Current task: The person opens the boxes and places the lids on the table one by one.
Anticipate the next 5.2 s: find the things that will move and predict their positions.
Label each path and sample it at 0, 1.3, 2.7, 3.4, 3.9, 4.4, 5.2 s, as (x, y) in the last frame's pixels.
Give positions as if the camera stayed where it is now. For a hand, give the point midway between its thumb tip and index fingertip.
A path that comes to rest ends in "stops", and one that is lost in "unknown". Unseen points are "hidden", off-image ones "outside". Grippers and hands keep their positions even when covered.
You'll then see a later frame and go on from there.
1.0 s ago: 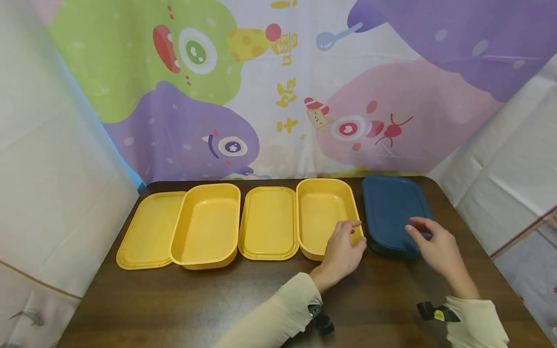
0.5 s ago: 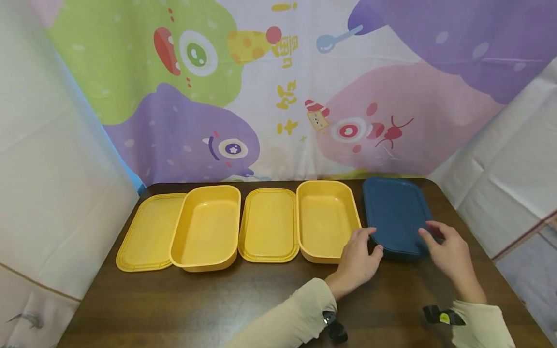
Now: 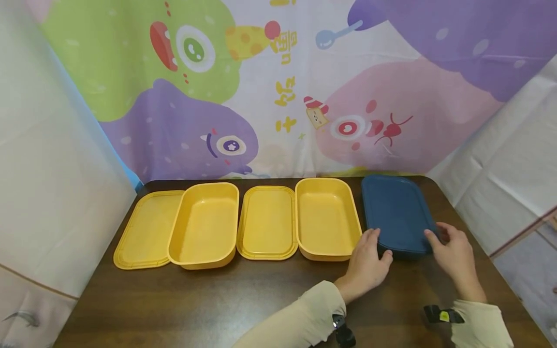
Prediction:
dark blue box: (404, 255) (404, 255) (399, 263) stops
left hand: (377, 235) (373, 241) (370, 251) (369, 252) (368, 251) (367, 249) (371, 245)
right hand: (422, 226) (419, 232) (416, 236) stops

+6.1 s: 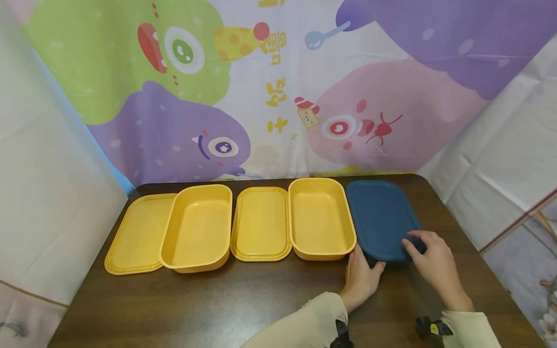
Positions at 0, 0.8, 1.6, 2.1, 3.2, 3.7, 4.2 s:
dark blue box: (391, 262) (372, 257) (371, 258) (372, 257) (372, 257) (372, 254) (369, 244)
right hand: (397, 235) (376, 251) (374, 254) (375, 254) (377, 251) (379, 248) (384, 243)

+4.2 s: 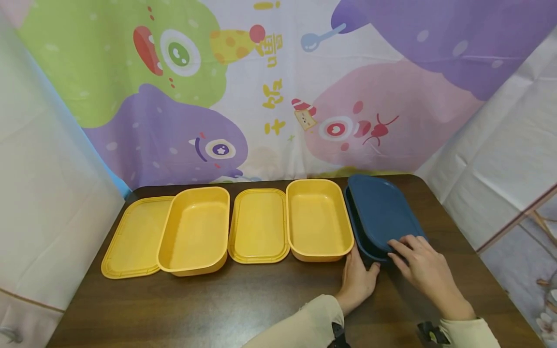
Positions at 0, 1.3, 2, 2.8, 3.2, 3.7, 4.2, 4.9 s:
dark blue lid: (386, 212) (394, 200) (412, 199) (435, 200) (440, 206) (443, 210) (441, 213) (441, 217)
dark blue box: (366, 245) (379, 223) stops
right hand: (381, 244) (400, 232) (423, 227) (452, 227) (457, 230) (457, 235) (457, 239) (454, 246)

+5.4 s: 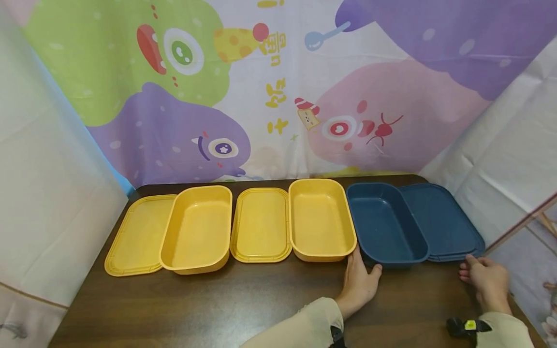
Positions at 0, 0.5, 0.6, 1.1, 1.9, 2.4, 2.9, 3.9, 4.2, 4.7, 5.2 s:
right hand: (454, 254) (453, 257) (453, 257) (452, 259) (452, 261) (450, 261) (432, 250) (416, 244) (420, 240) (421, 235) (422, 229)

